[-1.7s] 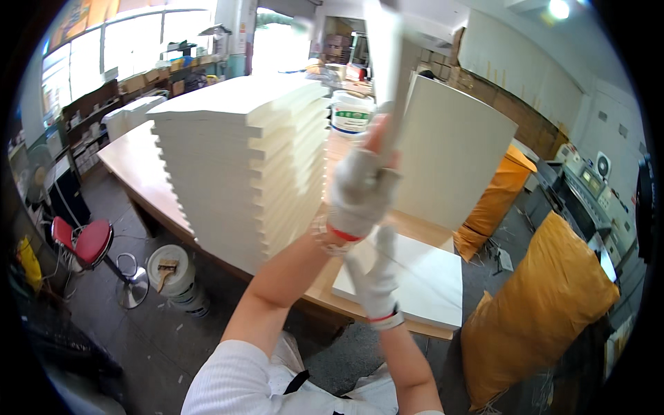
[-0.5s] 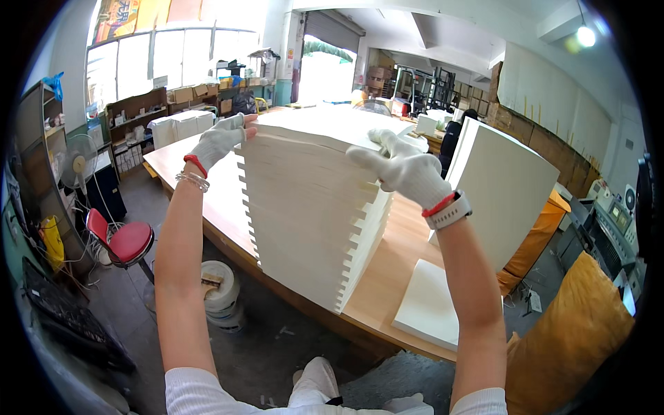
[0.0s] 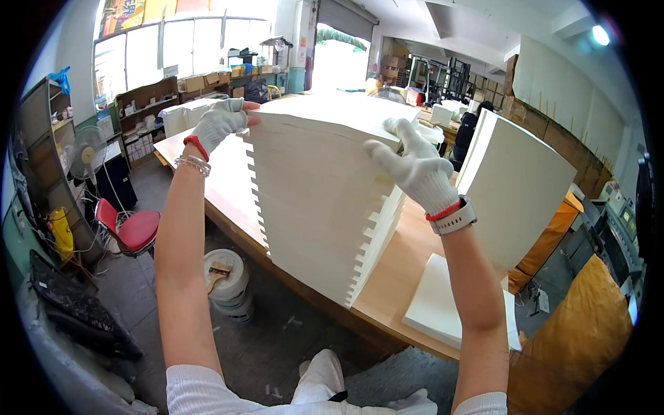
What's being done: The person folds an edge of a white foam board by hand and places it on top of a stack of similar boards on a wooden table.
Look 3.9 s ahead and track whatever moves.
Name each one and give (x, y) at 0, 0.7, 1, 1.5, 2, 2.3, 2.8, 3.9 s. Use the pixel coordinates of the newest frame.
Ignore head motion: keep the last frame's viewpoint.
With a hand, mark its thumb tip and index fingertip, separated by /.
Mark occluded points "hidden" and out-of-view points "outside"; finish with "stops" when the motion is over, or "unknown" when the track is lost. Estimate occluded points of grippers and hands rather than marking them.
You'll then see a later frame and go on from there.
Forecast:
white paper sheet bundle: (446, 306) (446, 306) (478, 307) (505, 302) (515, 305) stops
left hand: (255, 118)/(257, 108) (247, 170)/(224, 145) (430, 314)/(439, 310) (474, 342)/(475, 340) (471, 343)/(473, 338) (473, 349)/(478, 338) (470, 350)/(488, 341) (475, 346)/(486, 341)
right hand: (367, 145)/(389, 126) (391, 287)/(403, 279) (479, 342)/(484, 339) (502, 344)/(506, 344) (506, 341)/(515, 329) (508, 341)/(516, 332) (510, 339)/(516, 332) (512, 338)/(513, 336)

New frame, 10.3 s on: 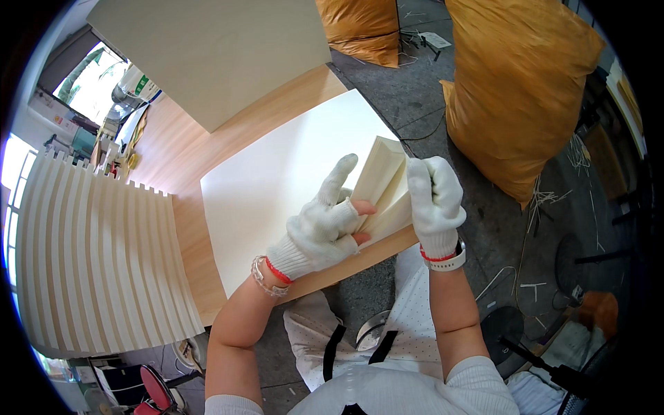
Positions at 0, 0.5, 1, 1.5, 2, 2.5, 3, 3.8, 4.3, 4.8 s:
white paper sheet bundle: (303, 182) (303, 181) (302, 182) (303, 182) (303, 182) (302, 182) (302, 182) (306, 179) (187, 125) (114, 133)
left hand: (361, 238)/(373, 212) (363, 239)/(369, 216) (353, 228)/(368, 216) (355, 235)/(372, 214) (362, 239)/(370, 216) (353, 230)/(369, 217) (359, 239)/(364, 220) (365, 229)/(373, 198) (152, 216)/(117, 192) (50, 233)/(33, 221)
right hand: (408, 165)/(414, 178) (409, 163)/(414, 175) (410, 165)/(415, 177) (411, 167)/(417, 179) (411, 166)/(414, 174) (410, 168)/(415, 177) (412, 165)/(416, 177) (369, 228)/(364, 210) (262, 308)/(240, 285) (268, 307)/(246, 280)

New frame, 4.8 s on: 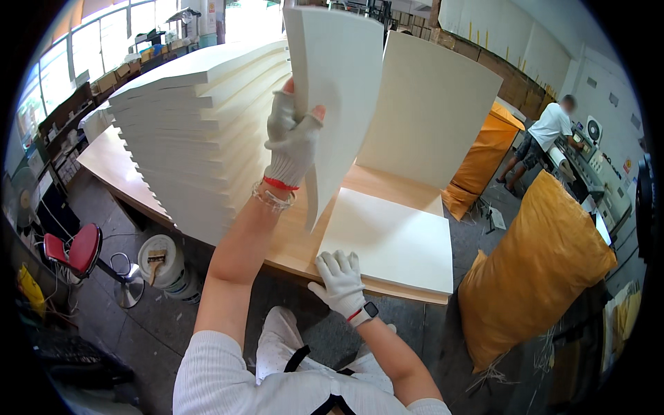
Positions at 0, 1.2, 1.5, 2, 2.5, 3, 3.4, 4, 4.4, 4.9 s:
white paper sheet bundle: (334, 104) (201, 58) (204, 60) (204, 58) (194, 61) (208, 51) (208, 51) hidden hidden hidden
left hand: (323, 107)/(301, 75) (120, 81)/(124, 74) (121, 90)/(126, 78) (119, 94)/(118, 92) (111, 93)/(103, 90) (251, 233)/(254, 233) (391, 268)/(396, 264) (408, 278)/(409, 275) (405, 290)/(404, 273) (403, 286)/(421, 276)
right hand: (312, 284)/(322, 256) (229, 53)/(247, 43) (184, 71)/(221, 61) (214, 70)/(238, 59) (217, 74)/(226, 59) (366, 265)/(373, 258) (445, 294)/(447, 295) (439, 269)/(443, 259) (447, 271)/(454, 260) (450, 270)/(454, 257)

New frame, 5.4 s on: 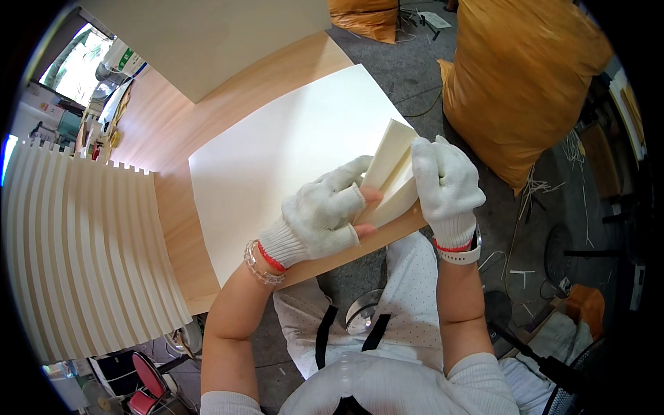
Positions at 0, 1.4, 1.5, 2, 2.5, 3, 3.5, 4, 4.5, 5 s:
right hand: (414, 162)/(410, 135) (412, 160)/(410, 137) (412, 159)/(409, 137) (408, 156)/(408, 143) (403, 153)/(417, 166) (408, 149)/(413, 156) (409, 156)/(404, 148) (409, 157)/(404, 148) (410, 156)/(406, 140) (409, 154)/(409, 140)

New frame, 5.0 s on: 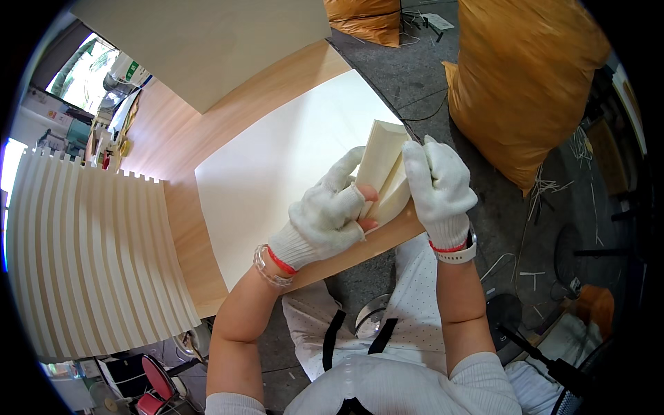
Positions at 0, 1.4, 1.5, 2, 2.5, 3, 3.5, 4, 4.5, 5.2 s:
right hand: (409, 160)/(407, 146) (410, 156)/(411, 159) (410, 157)/(410, 158) (408, 162)/(406, 154) (408, 155)/(412, 164) (410, 156)/(411, 164) (409, 157)/(412, 167) (409, 156)/(418, 174) stops

